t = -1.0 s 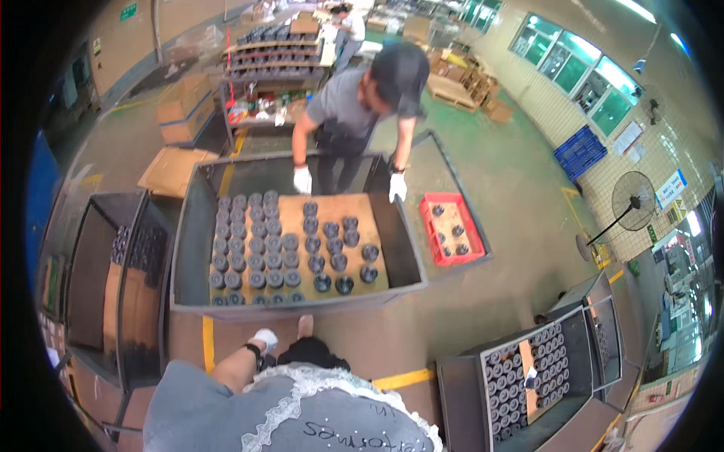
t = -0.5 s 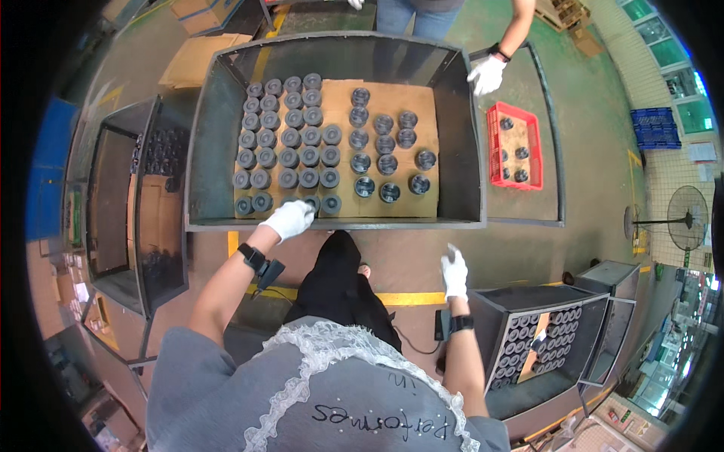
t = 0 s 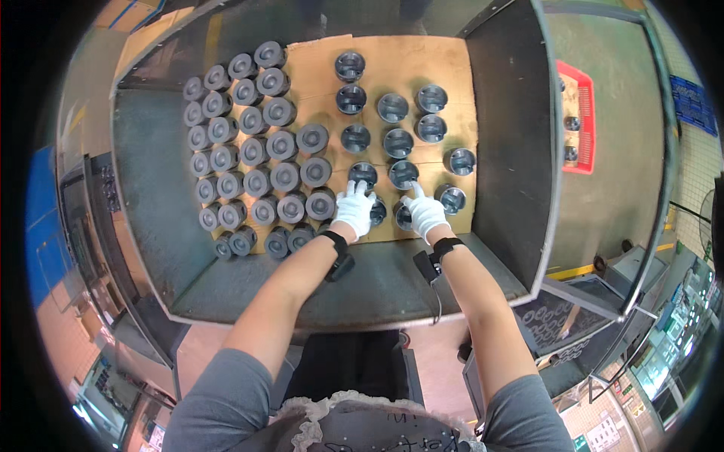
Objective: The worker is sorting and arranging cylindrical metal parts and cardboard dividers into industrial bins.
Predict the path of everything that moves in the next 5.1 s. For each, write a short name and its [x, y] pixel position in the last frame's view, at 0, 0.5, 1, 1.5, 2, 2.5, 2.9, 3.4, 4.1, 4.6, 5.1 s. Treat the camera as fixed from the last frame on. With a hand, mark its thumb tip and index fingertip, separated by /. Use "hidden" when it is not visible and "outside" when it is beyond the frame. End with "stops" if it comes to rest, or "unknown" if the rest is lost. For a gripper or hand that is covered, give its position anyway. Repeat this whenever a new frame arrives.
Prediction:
pair of metal pistons: [366, 190] [365, 189] [332, 221] [341, 293] [387, 446] [368, 394] [370, 380] [368, 402] stops
pair of metal pistons: [405, 192] [403, 191] [414, 214] [405, 433] [332, 451] [341, 401] [350, 380] [348, 400] hidden hidden hidden
left hand: [366, 211]/[372, 198] [369, 195]/[364, 190] [341, 218]/[331, 220] [329, 298]/[322, 299] [385, 451]/[386, 447] [369, 401]/[372, 393] [368, 384]/[374, 377] [355, 413]/[356, 408] [344, 364]/[341, 351] [336, 154]/[344, 139] [349, 120]/[348, 111]
right hand: [418, 216]/[405, 199] [398, 198]/[403, 188] [415, 213]/[411, 216] [396, 444]/[400, 438] outside/[332, 451] [343, 405]/[341, 402] [354, 385]/[351, 380] [351, 401]/[350, 396] [414, 406]/[419, 401] [425, 187]/[417, 169] [385, 121]/[384, 121]

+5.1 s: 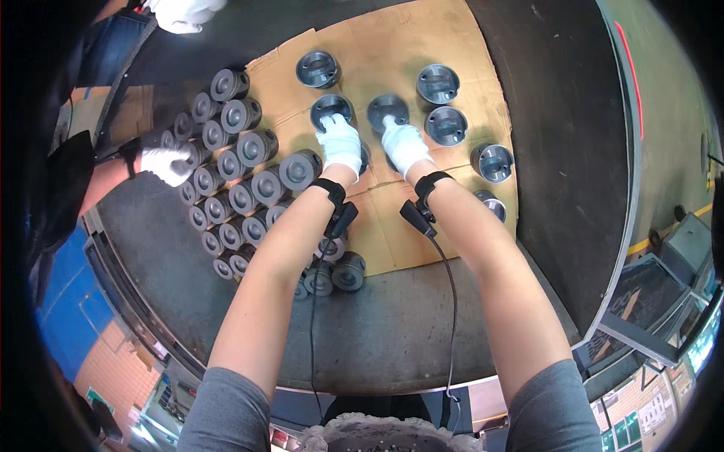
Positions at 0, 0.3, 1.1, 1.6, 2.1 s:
pair of metal pistons: [340, 131] [338, 162] outside [422, 447] [422, 414]
pair of metal pistons: [393, 130] [402, 174] outside [391, 437] [403, 410]
left hand: [346, 135]/[343, 123] [333, 146]/[337, 145] outside [422, 435]/[424, 433] [419, 406]/[424, 400]
right hand: [389, 127]/[390, 126] [396, 165]/[394, 170] outside [391, 434]/[392, 432] [405, 409]/[403, 405]

